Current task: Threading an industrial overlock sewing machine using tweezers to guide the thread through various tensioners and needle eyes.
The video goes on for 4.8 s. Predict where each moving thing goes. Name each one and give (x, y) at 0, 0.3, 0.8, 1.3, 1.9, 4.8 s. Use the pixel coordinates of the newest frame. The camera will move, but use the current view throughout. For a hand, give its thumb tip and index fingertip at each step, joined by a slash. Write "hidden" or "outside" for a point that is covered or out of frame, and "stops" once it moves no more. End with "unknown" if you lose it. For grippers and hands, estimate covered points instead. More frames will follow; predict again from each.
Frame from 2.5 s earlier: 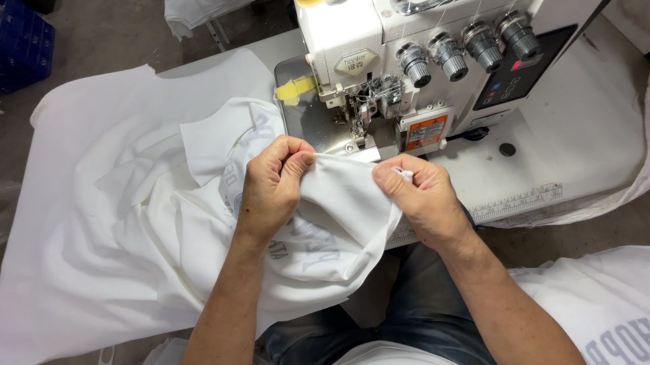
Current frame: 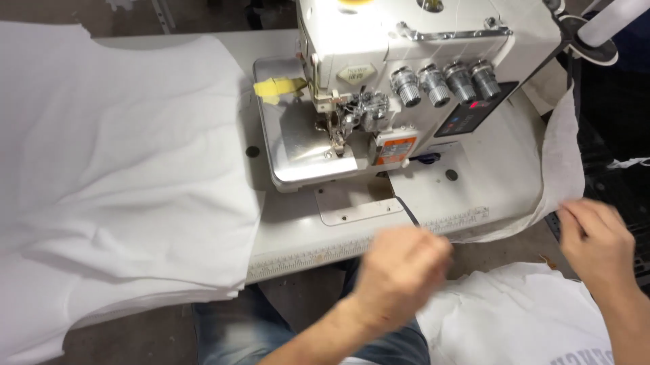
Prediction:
left hand: (445, 258)/(443, 253) (345, 140)/(309, 121) (341, 139)/(307, 121) (337, 138)/(301, 120) (328, 133)/(292, 114) (319, 110)/(308, 60)
right hand: (571, 211)/(566, 206) (361, 40)/(362, 50) unknown

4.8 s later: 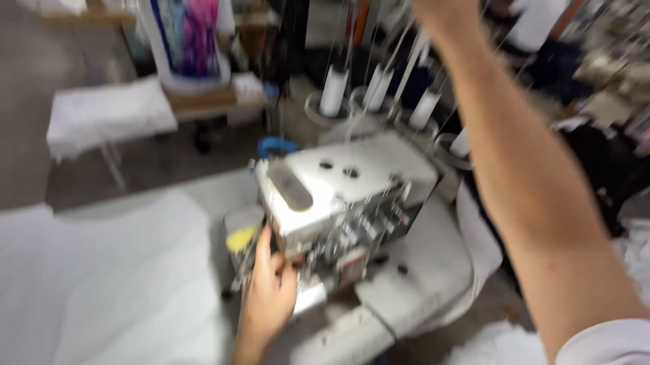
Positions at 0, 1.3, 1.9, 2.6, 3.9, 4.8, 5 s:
metal tweezers: hidden hidden (387, 304) (345, 304) (333, 294) (337, 289) (331, 287)
left hand: (288, 265)/(270, 223) (294, 260)/(276, 217) (345, 336)/(347, 307) (282, 263)/(272, 232) (289, 263)/(275, 225) stops
right hand: outside (442, 140)/(448, 137) (390, 289)/(401, 271) (328, 296)/(333, 285) (318, 281)/(317, 273) (317, 279)/(315, 270) (312, 275)/(308, 268)

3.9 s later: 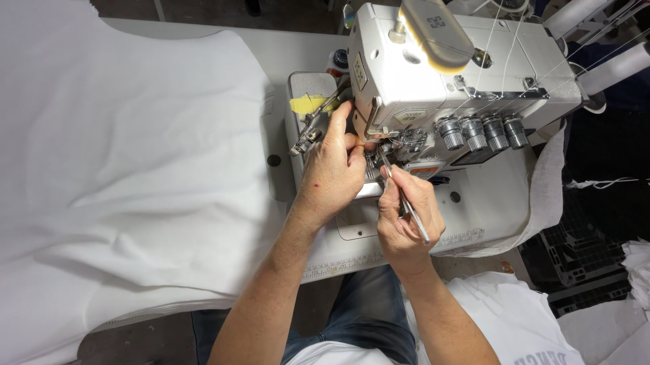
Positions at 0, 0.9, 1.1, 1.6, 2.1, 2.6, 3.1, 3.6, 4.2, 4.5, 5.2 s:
metal tweezers: (404, 198) (414, 194) (408, 190) (428, 165) (427, 174) (489, 172) (466, 148) (423, 238) (492, 308) (488, 242) (571, 239)
blue thread snips: (438, 180) (438, 180) (438, 180) (438, 180) (438, 180) (438, 180) (438, 180) (438, 180) (438, 180) (438, 180) (546, 202)
white sewing thread: hidden hidden hidden hidden (377, 162) (386, 154) (383, 156) (393, 219) (433, 270) (404, 210) (385, 191)
left hand: (356, 151)/(350, 102) (357, 151)/(350, 100) (357, 152)/(349, 101) (353, 151)/(346, 100) (375, 160)/(374, 159) (375, 165)/(383, 161) (371, 171)/(378, 174) (391, 287)/(395, 295) (410, 243)/(416, 252) (407, 245)/(404, 257) (389, 220)/(397, 222)
right hand: (389, 179)/(394, 170) (394, 176)/(397, 166) (388, 170)/(388, 160) (399, 161)/(399, 157) (406, 172)/(403, 169) (480, 161)/(507, 140) (468, 127)/(490, 132) (404, 231)/(398, 210) (464, 302)/(447, 302) (480, 240)/(471, 228) (552, 210)/(554, 214)

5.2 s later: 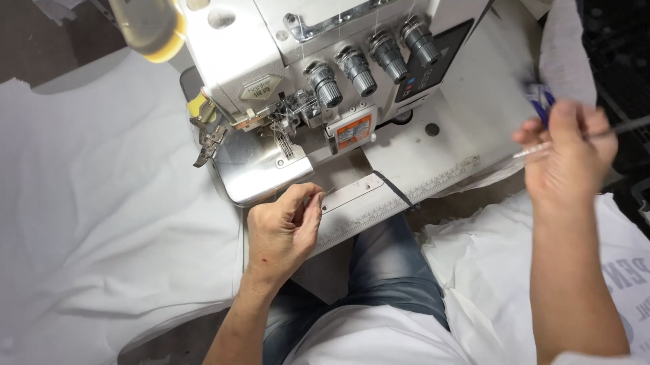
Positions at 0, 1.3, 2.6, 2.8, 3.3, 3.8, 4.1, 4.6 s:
metal tweezers: (579, 139) (393, 142) (404, 177) (413, 174) (459, 140) hidden hidden hidden
blue thread snips: (538, 99) (385, 144) (376, 161) (403, 151) (428, 145) stops
white sewing thread: (300, 167) (267, 141) (264, 146) (286, 182) (255, 203) (219, 227) (182, 209) (223, 185)
left hand: (315, 197)/(322, 197) (283, 165)/(289, 166) (280, 183)/(290, 184) (308, 228)/(311, 233) unknown
right hand: (547, 107)/(550, 113) (357, 141)/(365, 139) (378, 165)/(363, 185) (415, 164)/(409, 153) (450, 120)/(442, 102) (481, 21)/(467, 51) (482, 6)/(469, 34) (451, 17)/(446, 40)

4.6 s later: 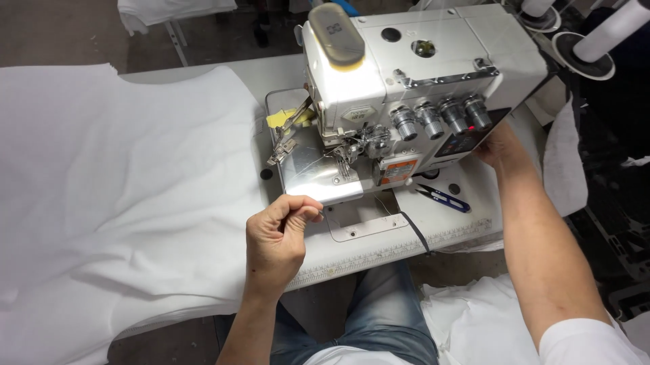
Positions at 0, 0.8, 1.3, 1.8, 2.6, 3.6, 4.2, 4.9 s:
metal tweezers: hidden (405, 229) (367, 222) (364, 218) (379, 212) (368, 194) (364, 191) (359, 194)
white sewing thread: (308, 170) (338, 159) (324, 166) (323, 164) (315, 152) hidden hidden hidden
left hand: (313, 202)/(321, 209) (324, 161)/(335, 160) (320, 164)/(329, 160) (319, 162)/(328, 159) (282, 151)/(259, 113) (329, 146)/(319, 117) stops
right hand: (487, 99)/(479, 115) (390, 226)/(384, 208) (335, 204)/(343, 189) (331, 199)/(335, 185) (352, 192)/(356, 183) (346, 174)/(347, 165) (342, 173)/(342, 163) (340, 173)/(340, 163)

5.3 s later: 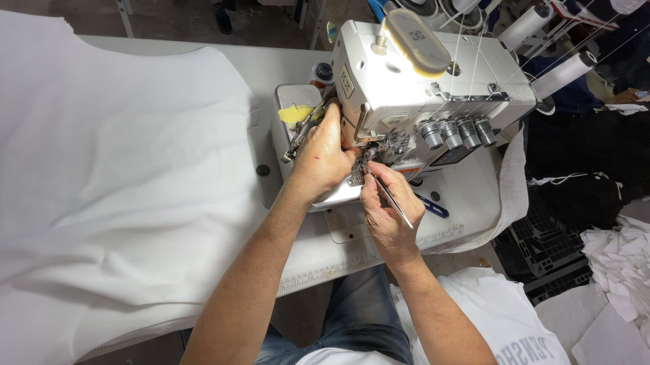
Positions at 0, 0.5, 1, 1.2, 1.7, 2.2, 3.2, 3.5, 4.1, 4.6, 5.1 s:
metal tweezers: (390, 198) (398, 195) (432, 207) (410, 193) (424, 201) (400, 213) (460, 265) (409, 254) (436, 277) (485, 268) (438, 215)
white sewing thread: hidden hidden (343, 162) (328, 144) (360, 175) (379, 197) (415, 238) (352, 220) (385, 239) (429, 253) (372, 162)
left hand: (354, 150)/(345, 126) (350, 147)/(344, 119) (343, 180)/(341, 189) (350, 186)/(350, 178) (351, 174)/(350, 176) (390, 213)/(401, 199) (411, 204)/(411, 213) (366, 171)/(370, 159) (384, 178)/(378, 190) (410, 234)/(413, 241) (363, 185)/(370, 191)
right hand: (370, 178)/(373, 166) (373, 177)/(376, 167) (408, 200)/(399, 184) (383, 201)/(372, 182) (390, 199)/(378, 189) (378, 221)/(389, 231) (433, 268)/(420, 269) (385, 258)/(371, 260) (409, 282)/(397, 287) (460, 266)/(441, 269) (440, 206)/(430, 202)

